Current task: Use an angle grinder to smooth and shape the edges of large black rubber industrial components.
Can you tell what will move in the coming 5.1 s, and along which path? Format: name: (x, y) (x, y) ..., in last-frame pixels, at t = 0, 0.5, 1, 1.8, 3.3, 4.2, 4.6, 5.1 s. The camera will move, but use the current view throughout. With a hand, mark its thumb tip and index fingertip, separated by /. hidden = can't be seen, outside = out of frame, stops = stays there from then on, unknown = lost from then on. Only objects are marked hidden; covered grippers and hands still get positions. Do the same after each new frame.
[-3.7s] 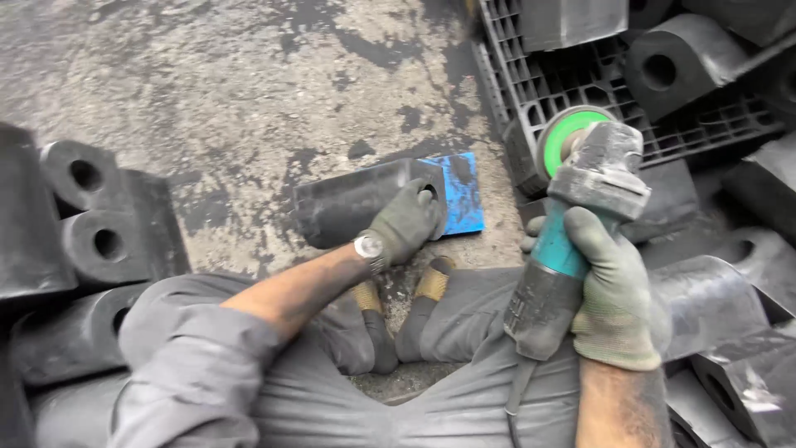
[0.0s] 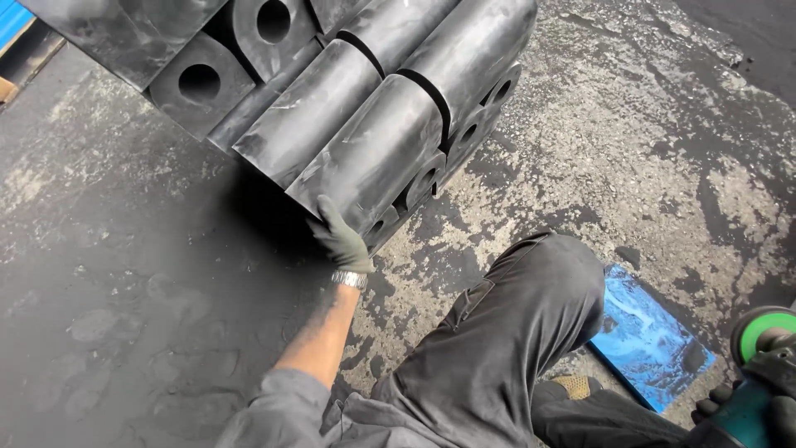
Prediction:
black D-shaped rubber block with hole: (367, 152) (368, 148) (389, 186) stops
black D-shaped rubber block with hole: outside outside outside outside outside outside outside (788, 434)
left hand: (317, 197)/(318, 189) (315, 181)/(320, 180) (672, 410)/(658, 369) outside outside outside outside outside

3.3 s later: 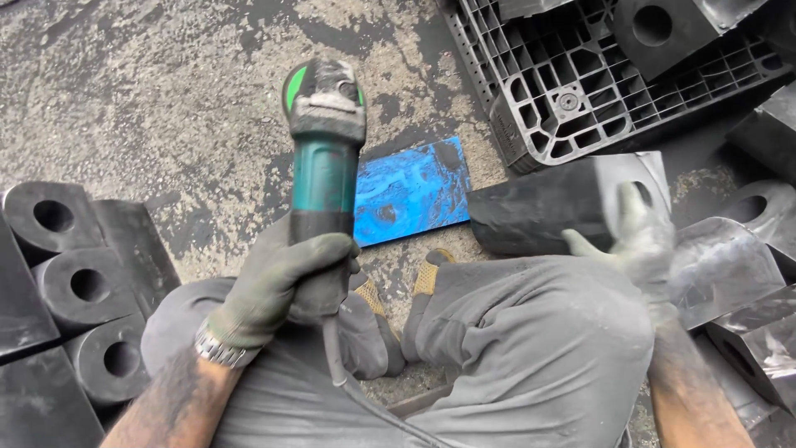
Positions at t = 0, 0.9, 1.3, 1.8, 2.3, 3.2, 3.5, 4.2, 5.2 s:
teal angle grinder with green disc: (323, 180) (292, 193) (259, 184) (246, 178) (252, 180) (426, 327) (453, 335) (432, 339) (439, 340)
black D-shaped rubber block with hole: (570, 207) (551, 211) (495, 196) (398, 199) (392, 192) (362, 213) stops
left hand: (338, 241)/(343, 236) (306, 249)/(319, 245) (280, 249)/(301, 241) (266, 238)/(289, 233) (275, 237)/(297, 230) (436, 411)/(446, 363) (470, 411)/(475, 375) (418, 382)/(447, 369) (419, 388)/(451, 374)
right hand: (570, 233)/(629, 184) (550, 201)/(590, 231) (497, 202)/(548, 203) (440, 215)/(410, 199) (405, 255)/(407, 206) (459, 325)/(437, 305) (455, 326)/(442, 312) (433, 325)/(426, 322) (437, 325)/(433, 322)

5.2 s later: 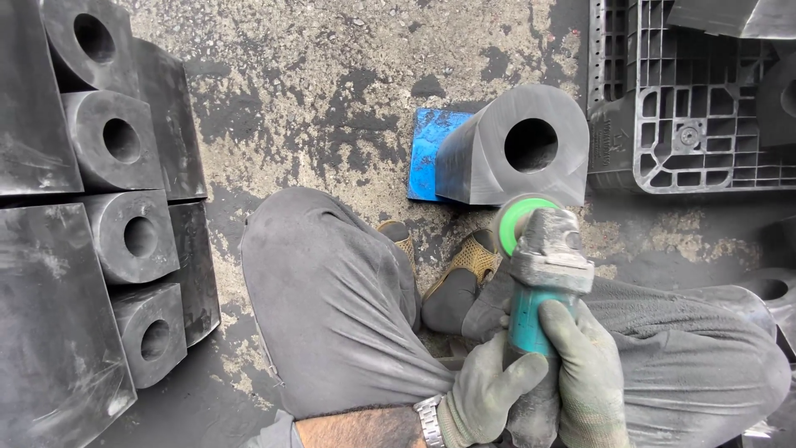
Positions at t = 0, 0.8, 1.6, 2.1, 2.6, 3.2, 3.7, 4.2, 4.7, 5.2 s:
teal angle grinder with green disc: (542, 314) (598, 339) (546, 330) (538, 329) (540, 321) (534, 322) (547, 314) (567, 303) (580, 298) (570, 311)
left hand: (536, 362)/(537, 347) (558, 334)/(539, 321) (488, 138)/(494, 102) (485, 139)/(504, 84) (490, 137)/(504, 84) (485, 136)/(502, 85) (487, 135)/(504, 84) (489, 136)/(506, 83) (486, 137)/(502, 85) (484, 137)/(499, 89)
right hand: (546, 299)/(525, 291) (614, 321)/(574, 311) (537, 332)/(525, 320) (518, 337)/(510, 330) (524, 327)/(520, 314) (521, 322)/(519, 312) (532, 314)/(527, 301) (550, 307)/(541, 300) (561, 299)/(549, 297) (549, 311)/(539, 301)

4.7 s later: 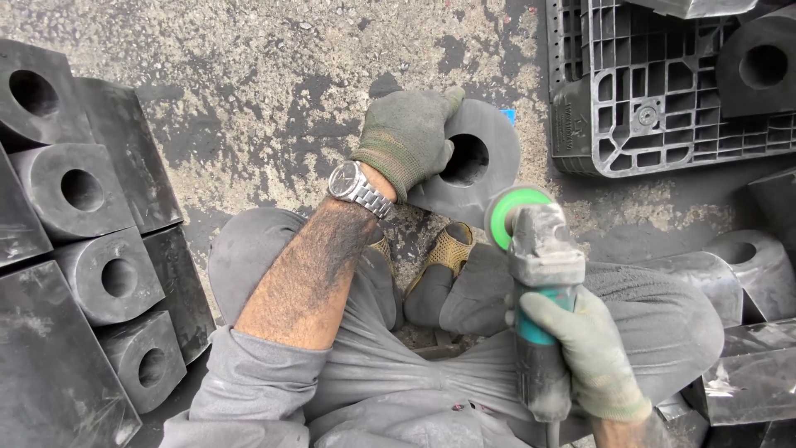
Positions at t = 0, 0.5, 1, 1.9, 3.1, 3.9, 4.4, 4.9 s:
teal angle grinder with green disc: (544, 301) (534, 315) (526, 312) (535, 292) (499, 303) (495, 282) (522, 292) (531, 286)
left hand: (444, 144)/(456, 89) (442, 144)/(454, 92) (444, 147)/(455, 95) (439, 131)/(460, 96) (438, 115)/(452, 104) (445, 107)/(450, 108) (447, 105)/(444, 110) (434, 113)/(451, 101)
right hand: (524, 305)/(516, 300) (513, 317)/(506, 305) (505, 315)/(501, 308) (516, 300)/(511, 290) (488, 305)/(485, 294) (481, 287)/(481, 276) (504, 292)/(501, 283) (511, 288)/(507, 280)

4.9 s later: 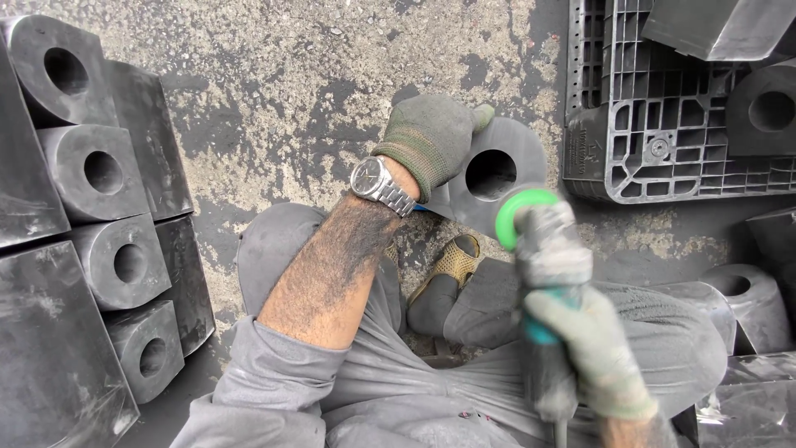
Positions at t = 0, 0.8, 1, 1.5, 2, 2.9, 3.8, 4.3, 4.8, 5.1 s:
teal angle grinder with green disc: (551, 299) (556, 277) (566, 289) (564, 299) (512, 339) (501, 343) (498, 330) (521, 323) (568, 315) (569, 334)
left hand: (467, 122)/(483, 112) (463, 130)/(483, 114) (465, 127)/(481, 114) (460, 135)/(484, 110) (456, 138)/(485, 109) (457, 134)/(487, 110) (451, 133)/(485, 107) (453, 135)/(484, 111) (482, 154)/(454, 143) (460, 159)/(459, 132)
right hand: (532, 299)/(525, 291) (540, 280)/(530, 275) (549, 288)/(538, 286) (547, 302)/(535, 294) (498, 349)/(493, 326) (490, 349)/(485, 333) (486, 340)/(483, 317) (501, 329)/(494, 311) (551, 315)/(536, 301) (557, 337)/(542, 321)

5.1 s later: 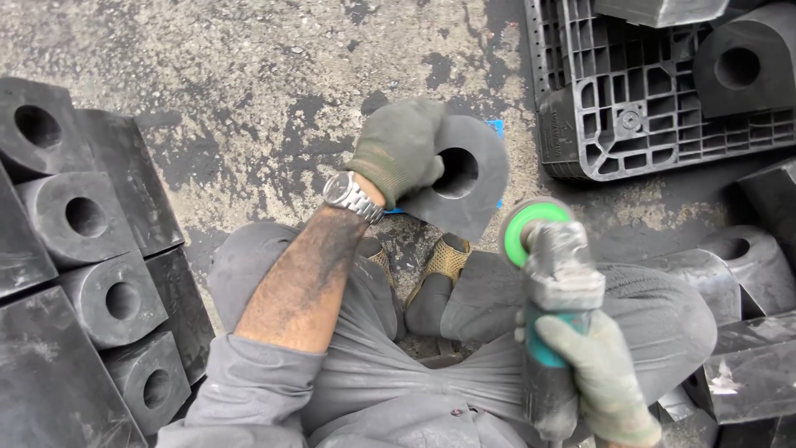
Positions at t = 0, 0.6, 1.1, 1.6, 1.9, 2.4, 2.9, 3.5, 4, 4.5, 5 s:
teal angle grinder with green disc: (557, 317) (505, 332) (457, 331) (479, 314) (456, 327) (489, 322) (524, 299) (541, 295) (536, 299) (541, 300) (539, 308)
black D-shaped rubber block with hole: (453, 174) (462, 195) stops
left hand: (429, 156)/(424, 129) (465, 171)/(482, 137) (436, 149)/(428, 147) (427, 148)/(431, 146) stops
right hand: (544, 321)/(531, 307) (488, 341)/(486, 323) (445, 340)/(446, 313) (456, 325)/(453, 311) (445, 338)/(443, 317) (467, 332)/(463, 316) (505, 308)/(497, 296) (520, 303)/(512, 297) (514, 308)/(507, 296) (519, 310)/(512, 299) (519, 317)/(511, 304)

